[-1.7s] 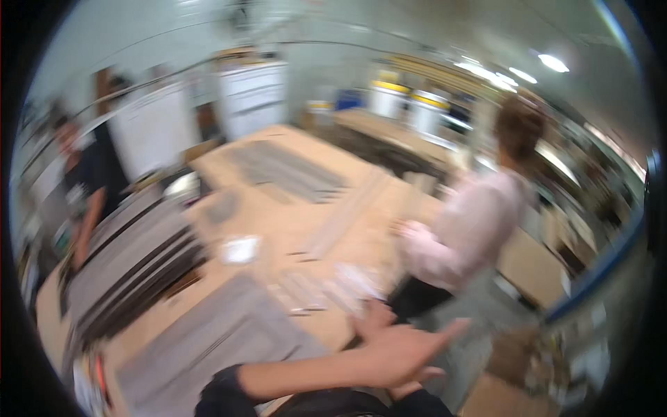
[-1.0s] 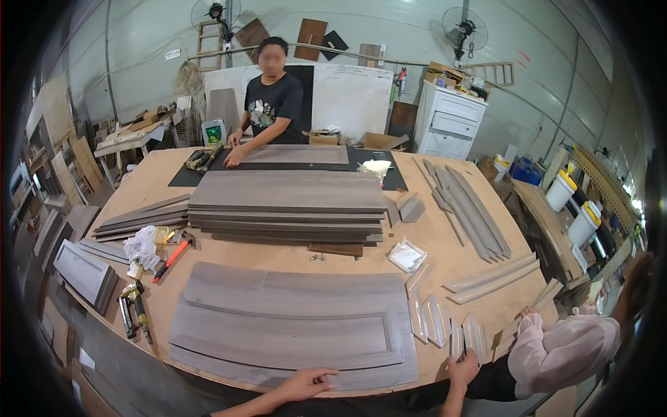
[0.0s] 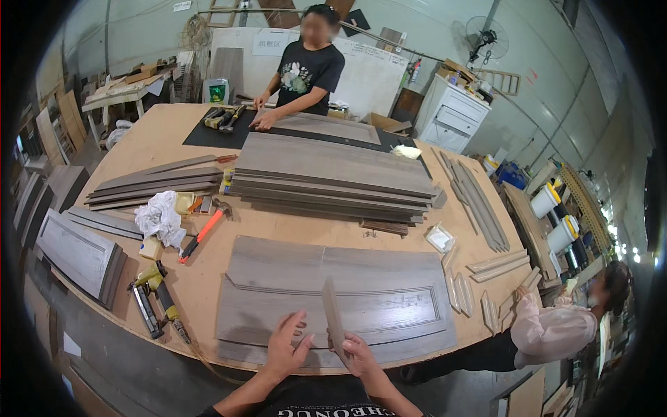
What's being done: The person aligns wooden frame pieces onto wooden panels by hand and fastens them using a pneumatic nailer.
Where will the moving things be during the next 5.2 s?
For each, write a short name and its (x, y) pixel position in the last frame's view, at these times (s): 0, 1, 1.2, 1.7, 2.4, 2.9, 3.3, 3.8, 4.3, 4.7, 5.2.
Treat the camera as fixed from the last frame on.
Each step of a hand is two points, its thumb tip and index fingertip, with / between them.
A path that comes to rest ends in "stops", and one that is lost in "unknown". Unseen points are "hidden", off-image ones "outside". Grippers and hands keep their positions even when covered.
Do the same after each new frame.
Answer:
grey wooden door panel with frame: (333, 315) (330, 312) (324, 317) (325, 311) (337, 330) (352, 321) (374, 325) (351, 307) (346, 309) (350, 315) (338, 317)
short mitred grey frame piece: (333, 318) (208, 289) (217, 300) (225, 310) (210, 305) (200, 300) hidden hidden hidden (201, 290) (217, 309)
left hand: (314, 338)/(307, 314) (212, 311)/(196, 296) (225, 319)/(207, 309) (238, 316)/(217, 304) (212, 313)/(202, 305) (197, 301)/(194, 302) (200, 283)/(196, 282) (196, 291)/(194, 294) (190, 289)/(188, 288) (199, 300)/(197, 298) (212, 311)/(209, 309)
right hand: (345, 341)/(329, 333) (317, 301)/(325, 287) (308, 298)/(314, 276) (302, 301)/(307, 283) (337, 293)/(353, 274) (438, 317)/(439, 316) (443, 329)/(446, 328) (513, 360)/(509, 357) (583, 384)/(586, 381) (437, 312)/(445, 307) (439, 315)/(445, 311)

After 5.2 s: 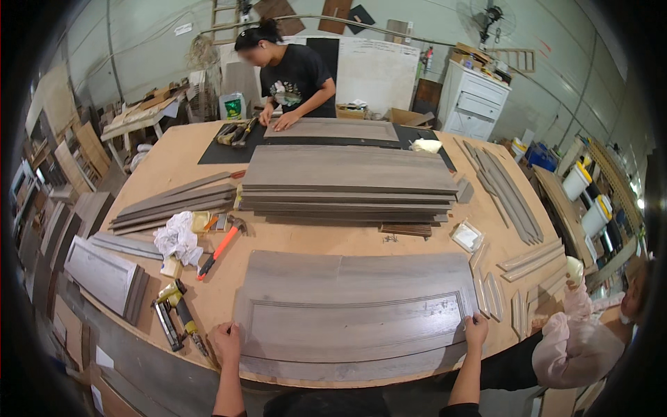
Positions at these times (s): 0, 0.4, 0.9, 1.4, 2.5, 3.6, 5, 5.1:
grey wooden door panel with frame: (356, 328) (358, 333) (355, 330) (359, 326) (329, 350) (342, 337) (319, 350) (319, 350)
short mitred grey frame piece: (241, 323) (244, 337) (231, 357) (249, 372) (271, 371) (273, 372) (280, 367) (280, 366)
yellow pneumatic nailer: (175, 313) (175, 313) (175, 313) (175, 313) (175, 313) (171, 314) (255, 415) (255, 415)
left hand: (236, 326)/(233, 324) (237, 338)/(234, 337) (231, 372)/(229, 365) (253, 390)/(247, 377) (291, 402)/(280, 395) (202, 330)/(186, 319) outside/(266, 412) outside/(266, 412)
right hand: (468, 318)/(475, 314) (469, 316)/(475, 312) (451, 292)/(456, 291) (447, 270)/(454, 263) (301, 396)/(286, 386) (299, 395)/(286, 387) (309, 393)/(295, 385) (311, 393)/(295, 385)

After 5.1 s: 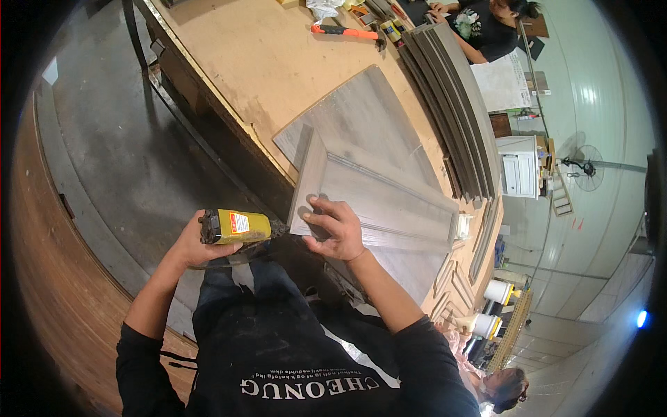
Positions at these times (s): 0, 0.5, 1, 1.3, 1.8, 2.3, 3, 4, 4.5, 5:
grey wooden door panel with frame: (377, 200) (378, 198) (394, 211) (390, 204) (380, 220) (353, 204) (370, 217) (368, 214) (364, 192) (374, 200)
short mitred grey frame piece: (306, 182) (309, 181) (302, 183) (291, 173) (270, 221) (260, 293) (321, 298) (311, 296) hidden hidden
yellow pneumatic nailer: (237, 227) (236, 225) (254, 90) (272, 39) stops
left hand: (239, 249)/(239, 229) (240, 249)/(238, 226) (247, 108)/(245, 77) (303, 113)/(307, 87) (280, 173)/(280, 167) (225, 253)/(225, 245) (282, 272)/(279, 261) (273, 290)/(271, 275) (258, 259)/(254, 248) (225, 220)/(227, 212)
right hand: (310, 236)/(308, 217) (311, 236)/(310, 217) (301, 240)/(303, 217) (373, 244)/(400, 247) (372, 245)/(382, 248) (359, 235)/(374, 221) (334, 276)/(352, 246) (298, 297)/(305, 272) (265, 261)/(273, 249) (265, 254)/(275, 239)

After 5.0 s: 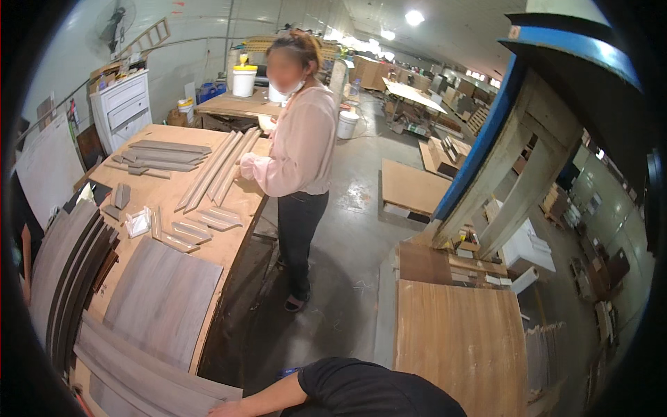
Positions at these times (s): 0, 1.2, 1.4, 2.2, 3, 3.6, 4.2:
grey wooden door panel with frame: (151, 377) (149, 382) (144, 385) (158, 395) (164, 397) (166, 397) (160, 372)
short mitred grey frame piece: hidden (239, 410) (240, 414) outside outside outside (248, 397)
right hand: outside outside outside outside outside outside (243, 409)/(246, 408)

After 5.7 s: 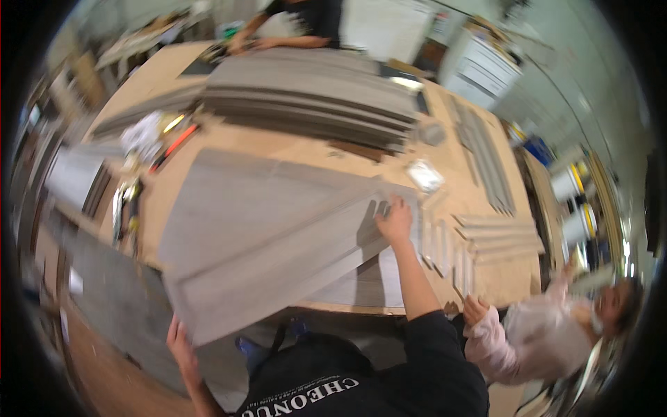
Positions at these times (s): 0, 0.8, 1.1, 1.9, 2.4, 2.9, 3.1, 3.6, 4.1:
grey wooden door panel with frame: (292, 261) (261, 260) (252, 265) (256, 260) (254, 260) (266, 252) (258, 249) (247, 256) (245, 257)
short mitred grey frame piece: (402, 206) (341, 220) (332, 227) (335, 221) (323, 221) (333, 197) (313, 195) (279, 215) (268, 219)
yellow pneumatic nailer: (127, 211) (127, 211) (127, 211) (127, 211) (127, 211) (133, 204) (133, 201) (182, 337) (188, 340)
left hand: (182, 324)/(179, 310) (225, 329)/(217, 318) (224, 328)/(220, 322) (228, 328)/(221, 322) (226, 328)/(218, 322) (152, 221)/(137, 204) (142, 212)/(129, 197) (194, 354)/(194, 337) (199, 353)/(201, 344)
right hand: (379, 216)/(391, 197) (238, 322)/(222, 306) (235, 322)/(220, 312) (235, 321)/(213, 306) (235, 318)/(213, 303) (239, 322)/(219, 308) (240, 322)/(219, 307) (241, 323)/(223, 309) (245, 322)/(226, 306)

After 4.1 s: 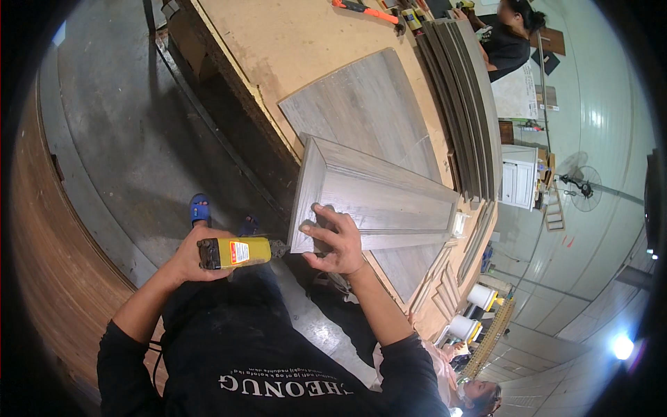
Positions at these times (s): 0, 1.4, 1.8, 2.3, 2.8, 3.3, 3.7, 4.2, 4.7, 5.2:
grey wooden door panel with frame: (377, 203) (395, 212) (389, 218) (360, 204) (377, 194) (374, 209) (375, 213) (380, 200) (381, 190) (381, 190)
short mitred grey frame piece: (453, 216) (478, 229) (471, 233) (461, 168) (472, 148) (462, 157) (462, 159) (468, 141) (466, 126) (464, 128)
yellow pneumatic nailer: (236, 252) (278, 15) (281, 22) stops
left hand: (234, 271)/(234, 255) (261, 38)/(262, 11) (309, 157)/(309, 146) (227, 239)/(229, 231) (263, 231)/(267, 221) (264, 258)/(266, 239) (269, 255)/(269, 242) (266, 254)/(264, 253) (266, 257)/(261, 253) (281, 102)/(280, 88)
right hand: (310, 253)/(307, 229) (312, 264)/(339, 246) (371, 246)/(382, 247) (345, 247)/(366, 234) (347, 240)/(376, 223) (291, 270)/(306, 243) (292, 265)/(305, 242) (289, 267)/(302, 242) (289, 268)/(302, 243) (286, 277)/(298, 252)

